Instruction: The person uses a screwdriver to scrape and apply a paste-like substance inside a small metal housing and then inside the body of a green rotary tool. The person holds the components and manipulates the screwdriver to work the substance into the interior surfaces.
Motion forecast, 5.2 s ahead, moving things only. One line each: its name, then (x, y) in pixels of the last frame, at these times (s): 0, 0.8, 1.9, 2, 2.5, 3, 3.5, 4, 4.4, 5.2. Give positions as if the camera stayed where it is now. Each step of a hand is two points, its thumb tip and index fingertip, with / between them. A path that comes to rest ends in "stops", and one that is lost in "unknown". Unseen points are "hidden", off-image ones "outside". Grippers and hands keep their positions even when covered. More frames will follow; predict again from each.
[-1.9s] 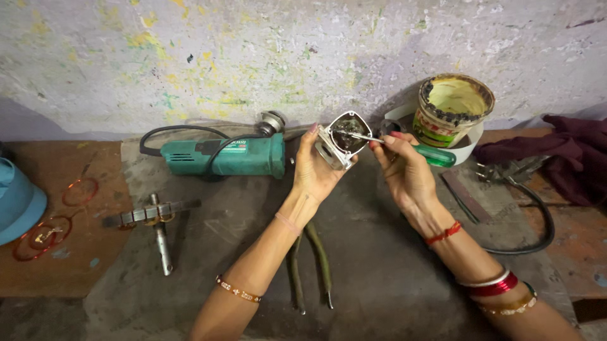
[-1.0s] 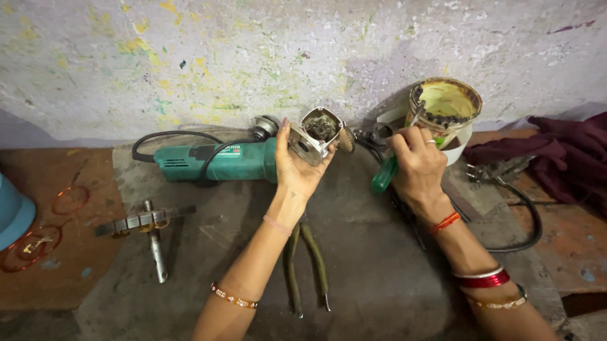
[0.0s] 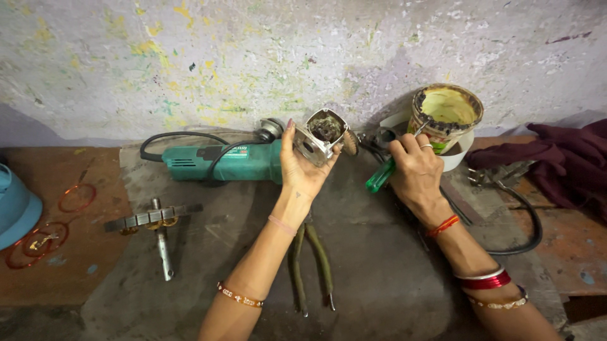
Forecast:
silver metal gear housing: (321, 135) (321, 135) (322, 136) (323, 136) (321, 137) (330, 145) (336, 153) (335, 151) stops
green-handled screwdriver: (400, 153) (411, 144) (398, 157) (395, 159) (412, 150) (385, 179) (384, 176) (376, 177) stops
left hand: (290, 124)/(311, 123) (290, 123)/(310, 123) (292, 124)/(309, 124) (291, 125)/(307, 123) (284, 122)/(311, 123) (302, 124)/(322, 133) (312, 132)/(328, 140) (310, 131)/(325, 138) (311, 131)/(325, 139) (309, 128)/(322, 134)
right hand: (396, 160)/(391, 150) (403, 143)/(407, 134) (396, 159)/(394, 149) (393, 163)/(389, 153) (403, 138)/(409, 138) (375, 174)/(373, 166) (370, 169)/(382, 164) (361, 170)/(373, 166) (359, 170)/(368, 166) (364, 172)/(370, 167)

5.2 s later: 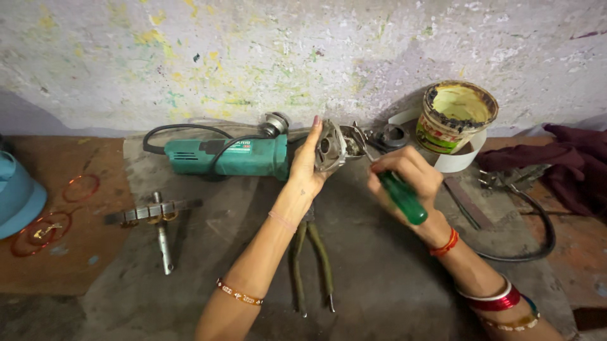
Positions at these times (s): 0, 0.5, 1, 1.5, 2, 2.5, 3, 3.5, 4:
green-handled screwdriver: (383, 174) (372, 182) (383, 178) (374, 179) (370, 186) (385, 180) (370, 184) stops
right hand: (372, 171)/(379, 166) (361, 178)/(365, 174) (373, 172)/(376, 167) (365, 177)/(369, 173) (358, 185)/(362, 182) (373, 172)/(378, 171) (360, 190)/(362, 182) stops

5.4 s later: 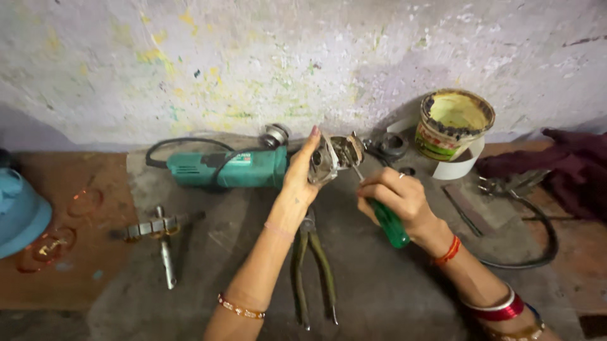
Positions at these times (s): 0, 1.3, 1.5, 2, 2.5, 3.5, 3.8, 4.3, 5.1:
green-handled screwdriver: (372, 197) (375, 196) (371, 195) (372, 196) (371, 195) (374, 195) (373, 195) (371, 196) (404, 169)
right hand: (361, 196)/(363, 192) (365, 196)/(368, 192) (364, 199)/(367, 195) (364, 198)/(366, 193) (362, 201)/(365, 194) (365, 201)/(367, 194) (365, 198)/(368, 194) (363, 201)/(367, 195) (395, 163)/(398, 161)

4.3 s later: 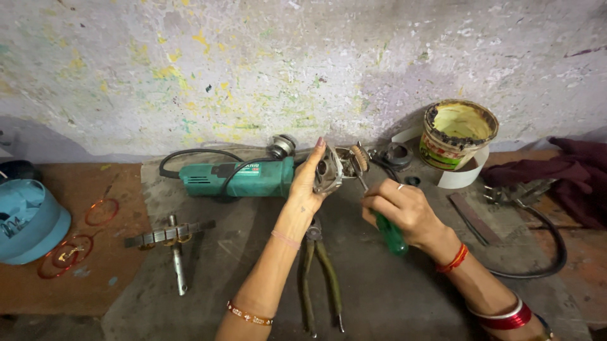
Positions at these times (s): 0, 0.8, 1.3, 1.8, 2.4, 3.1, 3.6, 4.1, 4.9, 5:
green-handled screwdriver: (374, 205) (405, 178) (420, 162) (411, 165) (408, 169) (423, 163) (411, 168) stops
right hand: (366, 210)/(369, 204) (396, 173)/(399, 170) (415, 170)/(409, 161) (411, 173)/(403, 163) (406, 174)/(400, 163) (417, 154)/(428, 164) (405, 161)/(414, 171) (404, 170)/(400, 166) (413, 171)/(401, 158) (409, 173)/(398, 162)

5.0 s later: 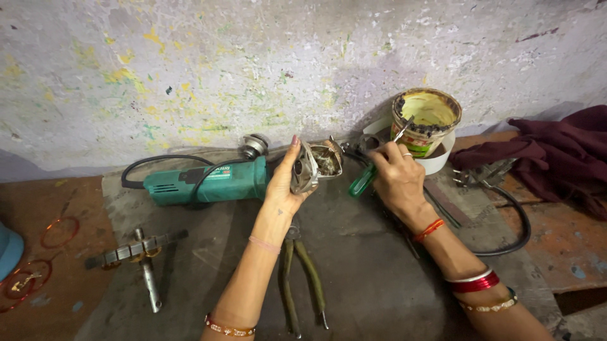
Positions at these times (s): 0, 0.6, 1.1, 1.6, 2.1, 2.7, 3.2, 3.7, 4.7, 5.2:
green-handled screwdriver: (382, 157) (372, 164) (378, 169) (368, 172) (371, 173) (372, 172) (373, 176) (372, 176) (380, 172) (363, 174)
left hand: (295, 141)/(305, 150) (288, 140)/(298, 145) (290, 146)/(296, 133) (302, 155)/(295, 136) (298, 156)/(288, 141) (293, 155)/(285, 139) (289, 152)/(287, 146) (295, 154)/(283, 138) stops
right hand: (382, 166)/(371, 155) (367, 164)/(369, 155) (367, 165)/(379, 161) (358, 170)/(367, 165) (360, 172)/(370, 167) (361, 168)/(372, 166) (359, 172)/(374, 170) (358, 170)/(370, 170) (369, 165)/(376, 166) (354, 181)/(354, 172)

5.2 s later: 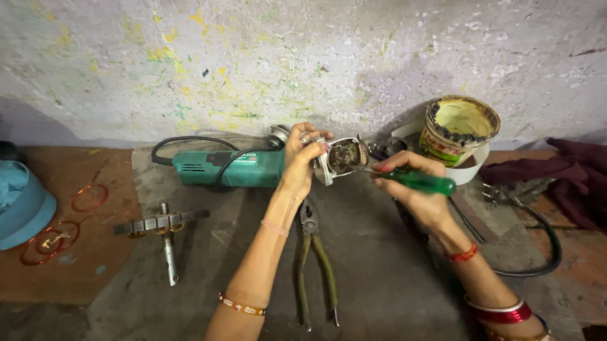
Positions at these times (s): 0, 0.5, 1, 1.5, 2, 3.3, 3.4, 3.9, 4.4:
green-handled screwdriver: (391, 174) (394, 171) (398, 169) (396, 172) (399, 171) (412, 166) (417, 159) (410, 163) (400, 170)
right hand: (381, 181)/(382, 172) (388, 184)/(389, 170) (393, 182)/(394, 168) (392, 188)/(389, 174) (395, 188)/(394, 174) (398, 168)/(392, 158) (404, 166)/(397, 154) (397, 179)/(395, 169) (382, 180)/(389, 174)

